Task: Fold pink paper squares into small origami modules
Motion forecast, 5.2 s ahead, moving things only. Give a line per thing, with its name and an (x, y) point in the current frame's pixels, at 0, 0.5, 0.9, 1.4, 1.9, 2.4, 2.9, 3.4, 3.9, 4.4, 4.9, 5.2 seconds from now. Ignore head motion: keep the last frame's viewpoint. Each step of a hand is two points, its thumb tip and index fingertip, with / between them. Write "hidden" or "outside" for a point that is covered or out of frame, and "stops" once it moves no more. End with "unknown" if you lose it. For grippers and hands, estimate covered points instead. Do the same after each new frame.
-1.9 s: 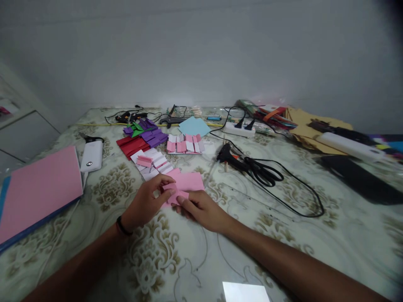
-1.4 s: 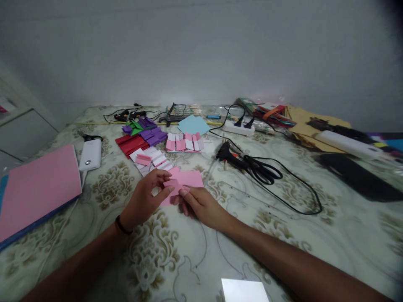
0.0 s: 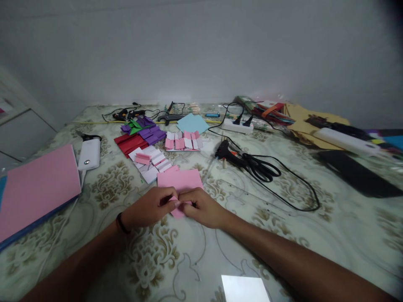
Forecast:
small pink folding paper: (176, 200) (174, 199) (174, 199) (175, 200) (177, 200) (177, 198) (177, 199) (175, 199) (176, 200) (176, 199) (176, 200) (172, 190)
left hand: (177, 202)/(173, 207) (176, 198)/(174, 200) (174, 200)/(173, 203) (176, 201)/(172, 205) (176, 197)/(170, 199) (176, 197)/(168, 199) (176, 194)/(170, 197) (177, 195)/(173, 201) (181, 200)/(172, 207) (180, 198)/(172, 205) (179, 198)/(173, 204) (175, 189)/(174, 181)
right hand: (182, 206)/(192, 212) (180, 203)/(183, 211) (178, 204)/(178, 213) (177, 206)/(180, 214) (180, 205)/(191, 210) (178, 204)/(187, 210) (179, 203)/(184, 210) (178, 205)/(179, 211) (180, 206)/(180, 213) (180, 206)/(176, 211) (180, 206)/(178, 211) (177, 196)/(180, 202)

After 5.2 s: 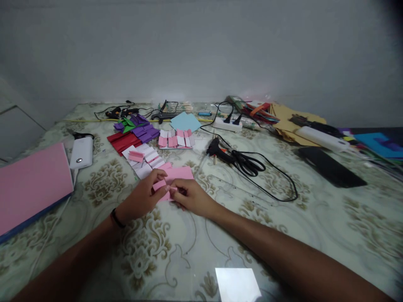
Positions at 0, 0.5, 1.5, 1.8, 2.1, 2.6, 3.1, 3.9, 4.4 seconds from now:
left hand: (167, 185)/(167, 178) (166, 183)/(162, 185) (164, 178)/(162, 189) (161, 176)/(161, 192) (163, 180)/(160, 194) (165, 189)/(171, 185) (169, 186)/(170, 188) (165, 181)/(162, 178) (165, 181)/(163, 174)
right hand: (170, 192)/(173, 197) (168, 191)/(173, 191) (169, 189)/(172, 179) (171, 189)/(169, 185) (176, 189)/(169, 187) (173, 190)/(169, 193) (174, 191)/(171, 196) (182, 188)/(175, 190) (172, 185)/(171, 178)

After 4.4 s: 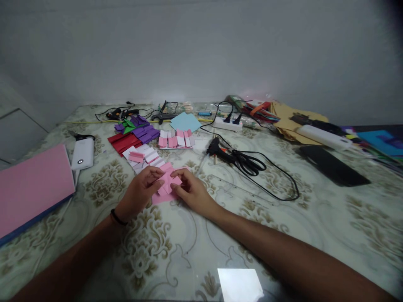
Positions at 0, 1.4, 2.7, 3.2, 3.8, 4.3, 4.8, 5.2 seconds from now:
left hand: (165, 181)/(163, 174) (164, 180)/(161, 177) (163, 182)/(161, 176) (164, 183)/(162, 180) (163, 185)/(163, 186) (164, 183)/(163, 180) (162, 186)/(162, 185) (166, 181)/(169, 185)
right hand: (172, 185)/(171, 178) (172, 184)/(169, 175) (172, 183)/(170, 178) (175, 180)/(175, 180) stops

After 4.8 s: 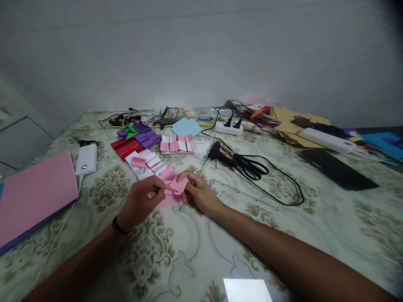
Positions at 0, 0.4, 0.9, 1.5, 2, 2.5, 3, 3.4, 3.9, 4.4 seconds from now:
small pink folding paper: (176, 186) (175, 188) (169, 191) stops
left hand: (164, 190)/(165, 190) (168, 185)/(172, 190) (163, 180)/(170, 183) (170, 193)/(172, 188) (167, 190)/(167, 188) (169, 191)/(168, 189) (169, 191)/(166, 189) (164, 192)/(164, 189) (163, 191)/(164, 191) (168, 188)/(166, 183)
right hand: (178, 179)/(178, 182) (177, 182)/(177, 186) (171, 191)/(171, 184) (171, 194)/(171, 183) (171, 193)/(170, 192) (170, 191)/(171, 192) (177, 196)/(174, 191) (174, 195)/(173, 194) (175, 192)/(174, 192) (180, 195)/(172, 198)

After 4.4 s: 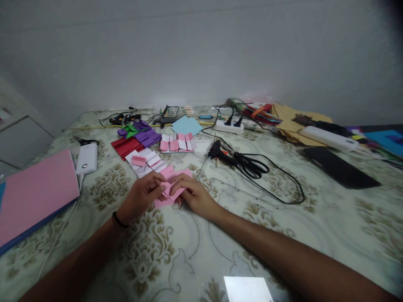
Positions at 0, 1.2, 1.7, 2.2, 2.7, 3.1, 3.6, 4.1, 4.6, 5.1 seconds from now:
small pink folding paper: (171, 191) (170, 192) (171, 194) (173, 194) (172, 196) (172, 190) (174, 196) (169, 199) (168, 198) (167, 194)
left hand: (168, 187)/(166, 183) (166, 187)/(163, 197) (169, 189)/(166, 197) (169, 193)/(170, 195) (168, 195)/(169, 197) (168, 192)/(170, 191) (171, 201)/(161, 206) (165, 197)/(162, 202) (169, 193)/(167, 199) (169, 190)/(169, 194)
right hand: (180, 195)/(171, 197) (168, 192)/(171, 196) (168, 192)/(176, 201) (170, 195)/(177, 199) (173, 196)/(171, 198) (173, 189)/(178, 193) (168, 196)/(175, 199) (171, 193)/(179, 201) (168, 197)/(178, 205) (169, 192)/(178, 202)

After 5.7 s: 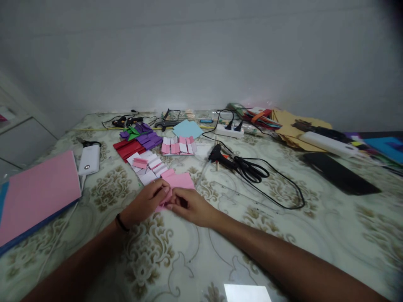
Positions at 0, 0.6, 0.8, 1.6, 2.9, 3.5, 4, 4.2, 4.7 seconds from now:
small pink folding paper: (166, 197) (167, 200) (167, 207) (166, 213) (186, 207) (184, 202) (184, 212) (183, 213) (181, 210)
left hand: (169, 188)/(169, 197) (170, 192)/(170, 193) (171, 191)/(171, 195) (172, 192)/(169, 200) (187, 210)/(177, 217) (184, 200)/(177, 214) (181, 218)/(183, 222) (182, 218)/(181, 221) (187, 211)/(185, 224)
right hand: (166, 207)/(171, 207) (167, 201)/(175, 206) (167, 200)/(174, 203) (166, 204)/(171, 203) (190, 207)/(197, 219) (183, 206)/(189, 217) (187, 218)/(191, 224) (186, 218)/(190, 224) (187, 217)/(187, 223)

